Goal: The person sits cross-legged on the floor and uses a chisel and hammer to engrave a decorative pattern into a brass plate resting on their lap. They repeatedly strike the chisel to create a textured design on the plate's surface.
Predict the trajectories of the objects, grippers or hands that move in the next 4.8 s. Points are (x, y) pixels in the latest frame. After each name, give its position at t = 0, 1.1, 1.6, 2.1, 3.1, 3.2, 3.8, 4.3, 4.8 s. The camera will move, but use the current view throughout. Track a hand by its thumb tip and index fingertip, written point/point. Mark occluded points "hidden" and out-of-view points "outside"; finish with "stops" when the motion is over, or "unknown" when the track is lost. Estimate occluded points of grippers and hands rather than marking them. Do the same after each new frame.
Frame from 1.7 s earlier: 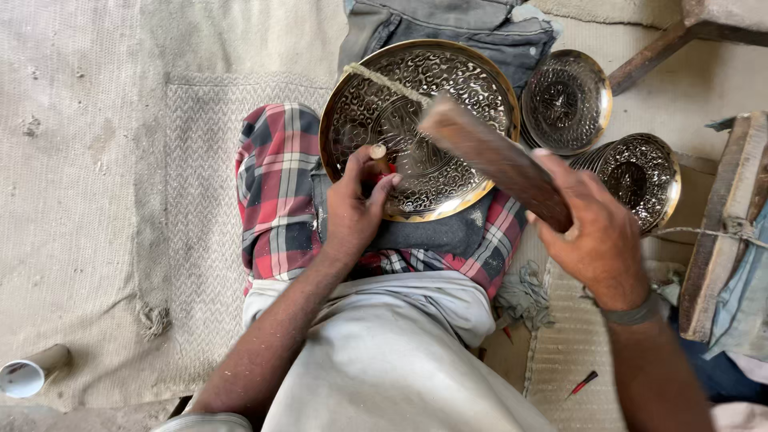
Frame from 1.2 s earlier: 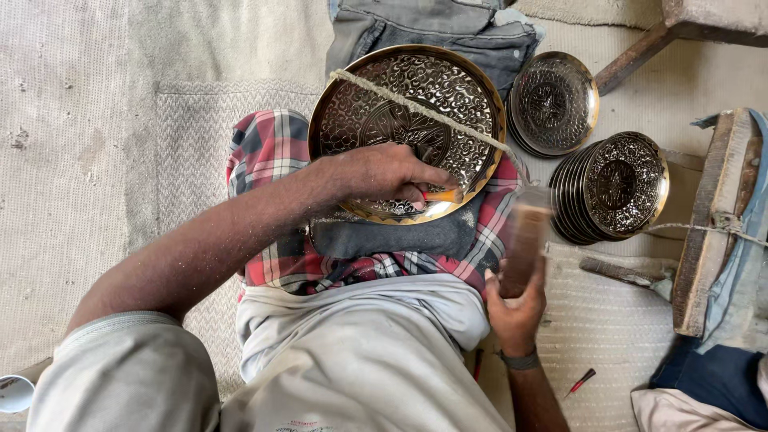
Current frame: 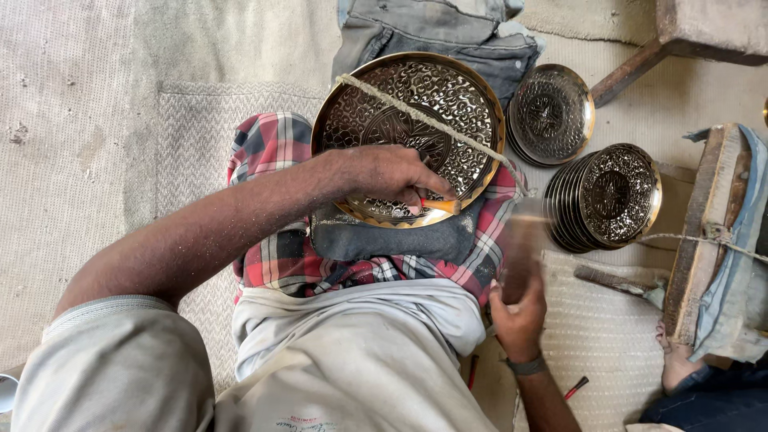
orange-handled chisel: (436, 205) (424, 168) (427, 168) (425, 166) (425, 167) (425, 169) (425, 167) (425, 170) (426, 163)
wooden mallet stick: (522, 258) (515, 202) (548, 185) (514, 199) (531, 180) (535, 176) (522, 192) (525, 211) (523, 211)
left hand: (420, 214)/(457, 202) (420, 188)/(431, 151) (423, 189)/(432, 151) (424, 185)/(436, 149) (422, 188)/(425, 151) (423, 191)/(427, 153) (422, 192)/(429, 151) (423, 192)/(431, 152) (429, 189)/(438, 149)
right hand: (496, 286)/(543, 250) (517, 248)/(547, 199) (537, 237)/(554, 185) (542, 243)/(545, 190) (544, 230)/(573, 174) (536, 222)/(575, 168) (543, 234)/(552, 181) (539, 246)/(551, 189) (515, 254)/(543, 212)

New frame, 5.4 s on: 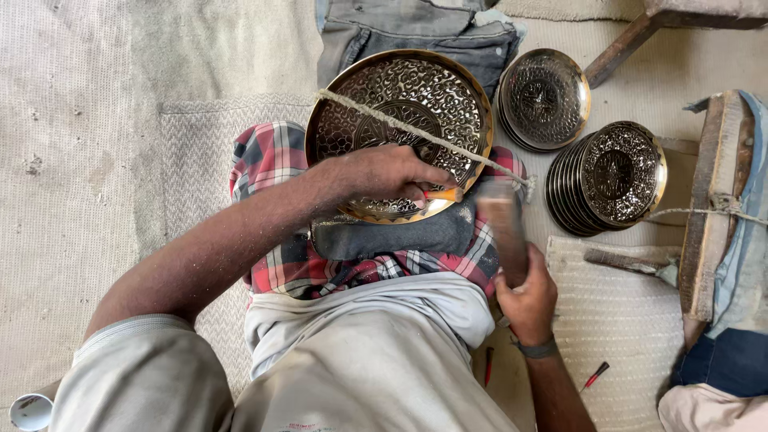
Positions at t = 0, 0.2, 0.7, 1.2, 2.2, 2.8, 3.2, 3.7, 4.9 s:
large engraved brass plate: (400, 136) (400, 136) (400, 136) (400, 136) (420, 139) (420, 130) (417, 161) (387, 189) (435, 120)
orange-handled chisel: (438, 194) (440, 194) (440, 193) (437, 196) (293, 39) (314, 155) hidden hidden (370, 162)
wooden mallet stick: (508, 240) (573, 245) (509, 237) (498, 242) (572, 83) hidden hidden hidden hidden
stiff pale cord: (424, 134) (424, 134) (424, 134) (424, 134) (438, 98) (441, 100) (449, 151) (441, 227) (473, 171)
left hand: (429, 206)/(461, 189) (429, 210)/(460, 186) (427, 206)/(459, 187) (425, 208)/(457, 191) (310, 61)/(289, 15) (320, 173)/(315, 151) (329, 177)/(323, 161) (320, 198)/(313, 189) (348, 169)/(363, 146)
right hand: (499, 276)/(524, 250) (507, 267)/(544, 241) (506, 272)/(528, 243) (505, 270)/(530, 239) (529, 116)/(560, 78) (495, 251)/(514, 237) (491, 240)/(505, 225) (488, 235)/(498, 219) (541, 200)/(546, 191)

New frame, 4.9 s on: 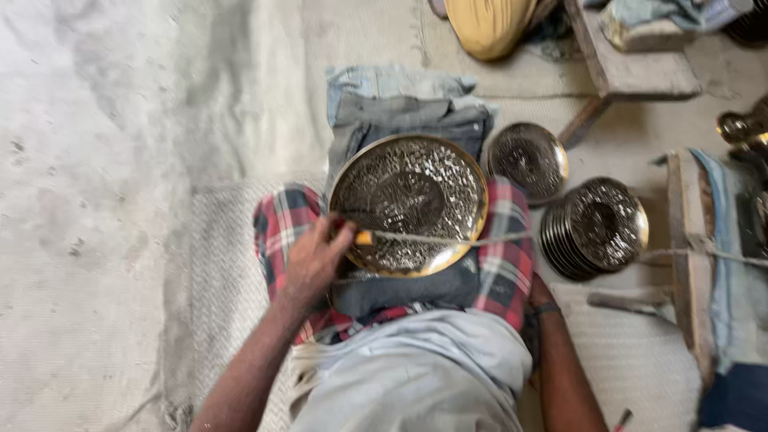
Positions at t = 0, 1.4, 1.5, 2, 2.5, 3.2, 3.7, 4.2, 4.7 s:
large engraved brass plate: (408, 205) (402, 233) (400, 226) (388, 230) (376, 226) stops
orange-handled chisel: (360, 238) (354, 188) (354, 180) (321, 228) (377, 252) (420, 274) (420, 281) stops
wooden mallet stick: hidden hidden hidden hidden (482, 318) (530, 296) (507, 306) (495, 302) (488, 308)
stiff pale cord: (438, 240) (413, 186) (412, 180) (393, 190) (380, 190) stops
left hand: (342, 244)/(354, 226) (359, 194)/(344, 187) (358, 189)/(346, 182) (327, 233)/(321, 218) (382, 272)/(384, 254) (411, 292)/(432, 262) (407, 298)/(430, 266) stops
right hand: (501, 263)/(504, 255) (461, 202)/(465, 197) (459, 201)/(467, 200) (455, 217)/(454, 212) (479, 356)/(488, 346) (507, 335)/(523, 310) (499, 331)/(511, 295) (496, 336)/(509, 303) (501, 336)/(512, 303)

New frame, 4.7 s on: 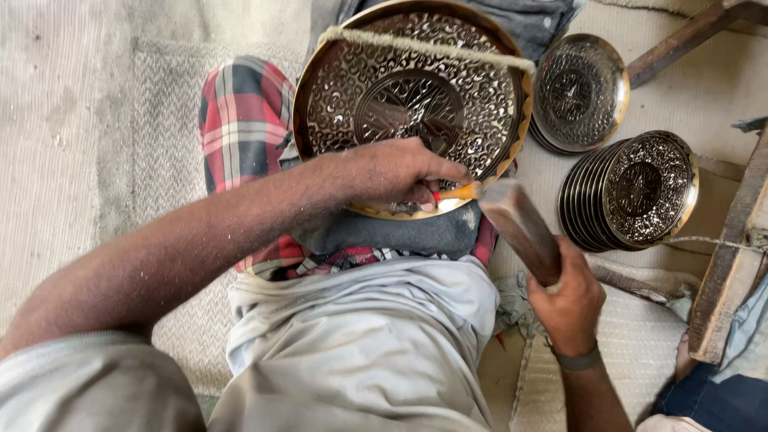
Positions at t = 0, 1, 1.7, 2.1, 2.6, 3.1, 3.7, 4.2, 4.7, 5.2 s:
orange-handled chisel: (452, 193) (452, 181) (452, 183) (451, 182) (451, 169) (448, 171) (446, 172) (451, 165) stops
wooden mallet stick: (524, 238) (543, 213) (531, 222) (571, 234) (607, 209) (539, 207) (572, 203) (616, 205) (571, 188) (533, 202)
left hand: (435, 208)/(474, 181) (438, 201)/(466, 165) (436, 201)/(469, 167) (437, 196)/(467, 162) (438, 189)/(460, 147) (437, 190)/(462, 153) (436, 189)/(463, 153) (439, 186)/(461, 145) (440, 182)/(465, 144) (438, 185)/(467, 148)
right hand: (530, 270)/(557, 238) (546, 256)/(569, 214) (537, 260)/(561, 221) (547, 258)/(580, 220) (547, 239)/(590, 197) (553, 240)/(579, 200) (541, 248)/(569, 204) (560, 232)/(600, 197) (552, 237)/(577, 193) (542, 241)/(564, 207)

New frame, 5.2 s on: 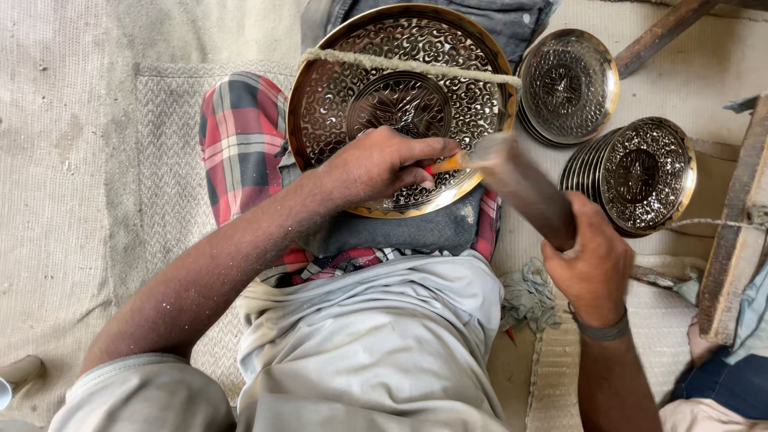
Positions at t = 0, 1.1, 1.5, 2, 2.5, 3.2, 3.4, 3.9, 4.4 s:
orange-handled chisel: (443, 166) (446, 166) (449, 165) (449, 168) (453, 153) (436, 161) stops
wooden mallet stick: (530, 196) (560, 198) (531, 201) (525, 207) (533, 189) (631, 203) (587, 182) (530, 189) (519, 197)
left hand: (432, 185)/(458, 146) (436, 184)/(466, 148) (436, 186)/(472, 148) (435, 185)/(473, 149) (444, 172)/(469, 133) (425, 185)/(442, 142) (428, 181)/(446, 139) stops
right hand: (542, 234)/(561, 199) (540, 231)/(577, 199) (535, 240)/(559, 209) (537, 240)/(565, 205) (533, 242)/(563, 204) (545, 219)/(614, 185) (542, 222)/(574, 183) (538, 229)/(567, 182) (539, 232)/(575, 189)

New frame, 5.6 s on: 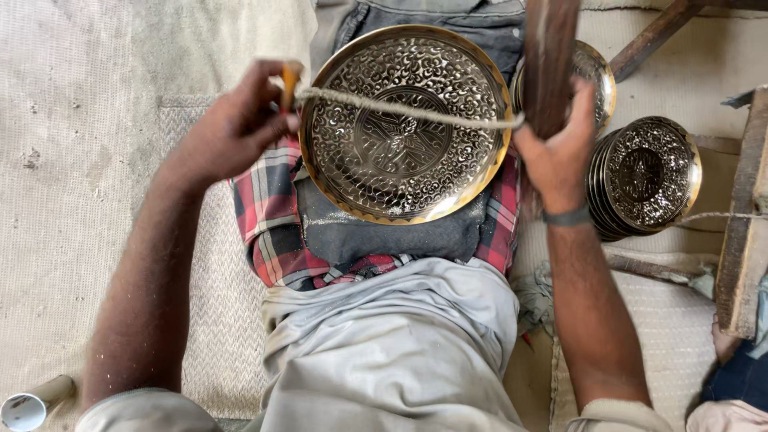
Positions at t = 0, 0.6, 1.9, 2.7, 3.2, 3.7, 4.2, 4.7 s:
large engraved brass plate: (407, 124) (408, 115) (391, 129) stops
orange-handled chisel: (289, 88) (312, 43) (400, 164) (401, 168) (401, 168) (403, 160) (431, 188) (430, 193)
wooden mallet stick: (547, 78) (543, 105) (536, 177) (527, 189) (530, 192) (565, 181) (623, 233) (576, 209)
stiff pale cord: (412, 112) (419, 58) (400, 76) stops
left hand: (291, 116)/(297, 74) (312, 74)/(304, 26) (400, 186)/(398, 144) (407, 187)/(401, 147) (404, 184)/(404, 145) (410, 186)/(413, 145) (419, 208)/(448, 171) (422, 212)/(448, 174)
right hand: (513, 119)/(554, 82) (519, 145)/(537, 132) (540, 227)/(591, 176) (559, 222)/(564, 159) (560, 215)/(550, 165) (533, 245)/(558, 207) (532, 248)/(561, 223) (527, 252)/(556, 216)

